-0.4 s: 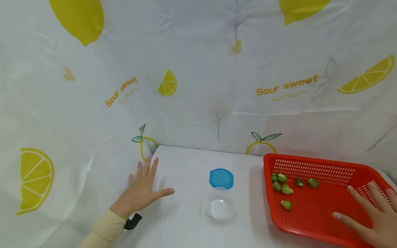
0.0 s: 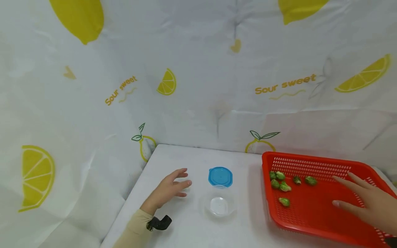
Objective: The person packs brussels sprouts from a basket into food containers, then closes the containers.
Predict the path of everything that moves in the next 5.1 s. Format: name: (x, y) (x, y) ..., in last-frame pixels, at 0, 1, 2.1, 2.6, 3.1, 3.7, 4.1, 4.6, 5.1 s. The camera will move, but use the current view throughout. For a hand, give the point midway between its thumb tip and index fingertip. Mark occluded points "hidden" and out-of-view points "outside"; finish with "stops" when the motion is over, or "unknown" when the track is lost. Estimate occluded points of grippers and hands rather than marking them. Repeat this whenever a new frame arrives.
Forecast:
round green brussels sprout: (311, 180) (311, 180) (311, 180) (309, 180) (309, 180) (304, 177) (281, 176) (238, 182) (219, 195)
left hand: (193, 176) (213, 191) stops

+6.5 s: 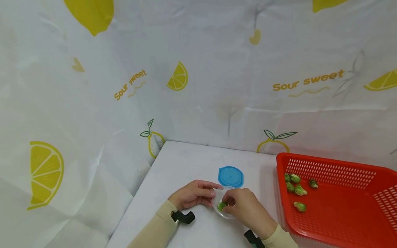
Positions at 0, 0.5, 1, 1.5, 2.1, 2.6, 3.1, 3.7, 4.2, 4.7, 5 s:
small dark blemished brussels sprout: (313, 184) (313, 184) (313, 184) (313, 184) (313, 184) (315, 184) (314, 183) (313, 184) (319, 186) (318, 186) (304, 186)
right hand: (228, 209) (233, 205) (283, 184) (317, 181) (325, 185) (321, 184) (319, 184) (319, 185) (325, 186) (324, 186) (311, 186)

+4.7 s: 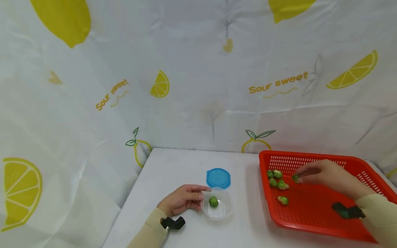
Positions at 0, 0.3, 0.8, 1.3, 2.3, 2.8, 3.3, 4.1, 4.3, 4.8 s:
small dark blemished brussels sprout: (297, 178) (284, 179) (255, 184) (219, 196) (212, 203) (212, 204) (213, 211) stops
right hand: (302, 178) (290, 180) (260, 185) (225, 197) (216, 206) (216, 207) (215, 208) (255, 193) (275, 183) (292, 177)

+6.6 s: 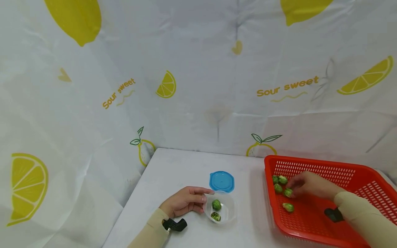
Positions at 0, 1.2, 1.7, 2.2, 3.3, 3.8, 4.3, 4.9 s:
pale green brussels sprout: (288, 192) (279, 185) (250, 185) (228, 197) (225, 215) stops
right hand: (294, 192) (285, 186) (255, 188) (233, 200) (232, 203) (256, 191) (291, 192) (300, 201)

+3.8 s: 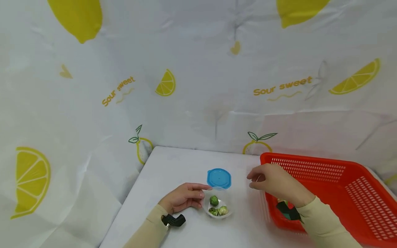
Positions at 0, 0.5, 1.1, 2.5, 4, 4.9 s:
light green brussels sprout with stem: (283, 202) (283, 202) (283, 202) (283, 201) (286, 187) (256, 180)
right hand: (253, 186) (285, 187) (294, 196) (288, 201) (292, 188) (260, 182)

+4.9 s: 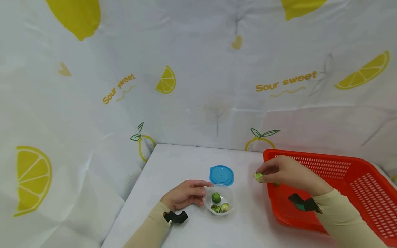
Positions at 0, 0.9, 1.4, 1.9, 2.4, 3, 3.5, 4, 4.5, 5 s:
light green brussels sprout with stem: (259, 177) (225, 191) (225, 195) (225, 199) stops
right hand: (263, 179) (229, 194) (229, 194) (238, 187) (274, 170) (293, 172) (294, 173) (290, 174) stops

